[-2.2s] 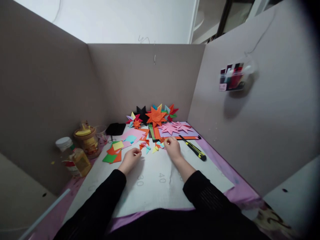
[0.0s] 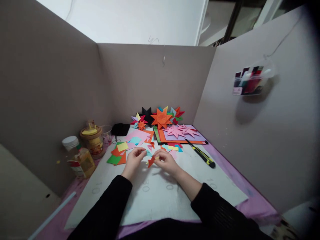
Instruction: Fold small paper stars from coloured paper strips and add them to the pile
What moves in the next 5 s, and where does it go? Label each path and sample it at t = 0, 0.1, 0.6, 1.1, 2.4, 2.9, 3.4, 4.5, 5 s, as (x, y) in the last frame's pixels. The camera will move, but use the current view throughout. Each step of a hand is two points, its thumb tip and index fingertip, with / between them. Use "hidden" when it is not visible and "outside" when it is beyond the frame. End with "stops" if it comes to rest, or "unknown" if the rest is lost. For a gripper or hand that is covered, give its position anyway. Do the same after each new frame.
orange and yellow folded paper star section: (152, 160) (156, 154) stops
light blue folded paper star point: (149, 154) (145, 152) (152, 160) (152, 160) (152, 161) stops
left hand: (146, 151)/(145, 151) (143, 150)/(143, 149) (150, 156)/(148, 155) (150, 156)/(148, 155) (152, 157)/(149, 156) stops
right hand: (155, 160)/(156, 161) (159, 154)/(160, 156) (157, 155)/(159, 158) (158, 155)/(160, 159) (155, 158)/(157, 161) (155, 159)/(156, 161) (156, 159)/(158, 161) (155, 156)/(161, 162) (154, 159)/(159, 163)

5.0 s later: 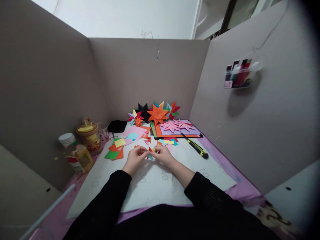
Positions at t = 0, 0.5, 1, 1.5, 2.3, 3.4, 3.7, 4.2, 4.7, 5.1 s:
light blue folded paper star point: (150, 156) (149, 154) (150, 156) (149, 152) (149, 154) (150, 153) (150, 153) (149, 150) (147, 149) hidden

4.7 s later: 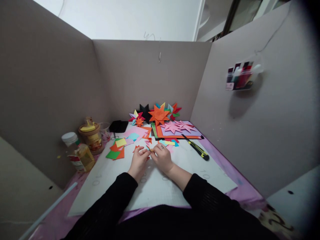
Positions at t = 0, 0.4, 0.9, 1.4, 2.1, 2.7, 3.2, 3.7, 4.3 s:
left hand: (150, 151)/(144, 148) (149, 152)/(146, 151) (150, 151)/(148, 150) (150, 151)/(149, 151) (150, 152)/(149, 151) (150, 151)/(149, 152) (150, 150)/(149, 153) (149, 150)/(147, 151) (150, 151)/(144, 144)

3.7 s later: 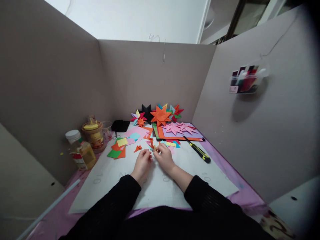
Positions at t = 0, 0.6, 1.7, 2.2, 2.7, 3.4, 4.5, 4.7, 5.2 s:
light blue folded paper star point: hidden hidden (152, 150) (150, 159) (151, 159) (151, 160) (151, 154) stops
left hand: (150, 150)/(148, 151) (151, 151)/(145, 144) (147, 149)/(147, 144) (151, 150)/(150, 148) (150, 151)/(149, 151) (151, 154)/(151, 152) (148, 148)/(147, 151) (149, 148)/(148, 150) (153, 151)/(150, 153)
right hand: (156, 150)/(156, 153) (153, 153)/(152, 155) (156, 150)/(157, 153) (153, 158)/(155, 159) (152, 156)/(154, 157) (151, 155)/(154, 158) (153, 150)/(158, 155) stops

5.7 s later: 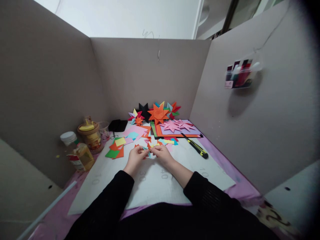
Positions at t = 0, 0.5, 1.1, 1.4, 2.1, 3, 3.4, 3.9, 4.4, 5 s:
left hand: (150, 149)/(146, 152) (149, 150)/(144, 152) (148, 150)/(147, 151) (148, 150)/(148, 150) (146, 149)/(146, 155) (148, 148)/(147, 152) (150, 150)/(148, 153) (147, 148)/(145, 152) (146, 149)/(145, 153) (144, 146)/(144, 149)

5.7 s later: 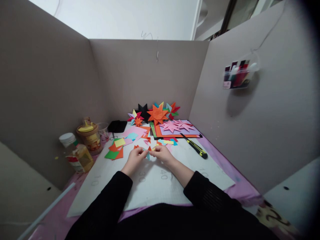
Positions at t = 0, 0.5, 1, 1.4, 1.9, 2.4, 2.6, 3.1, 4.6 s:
orange and yellow folded paper star section: (151, 149) (152, 149) (157, 147) (158, 147) (157, 147) (157, 144) (158, 144) (157, 146) (154, 148)
light blue folded paper star point: (149, 155) (148, 150) (157, 141) (156, 142) (155, 142) (152, 145) (153, 145) (152, 147) (150, 148)
orange folded paper star point: (136, 147) (136, 147) (136, 147) (137, 147) (139, 150) (148, 149) (148, 149) (149, 150) (148, 153)
left hand: (149, 151)/(145, 156) (149, 151)/(147, 154) (132, 145)/(133, 145) (136, 143)/(136, 144) (142, 148)/(140, 149) (146, 147)/(144, 149) (145, 147)/(144, 149) (146, 148)/(145, 150) (146, 148)/(147, 150)
right hand: (149, 152)/(153, 155) (150, 151)/(156, 154) (160, 142)/(161, 145) (159, 142)/(161, 146) (159, 142)/(160, 146) (156, 146)/(158, 150) (157, 145)/(160, 150) (156, 147)/(156, 150) (153, 150)/(154, 152)

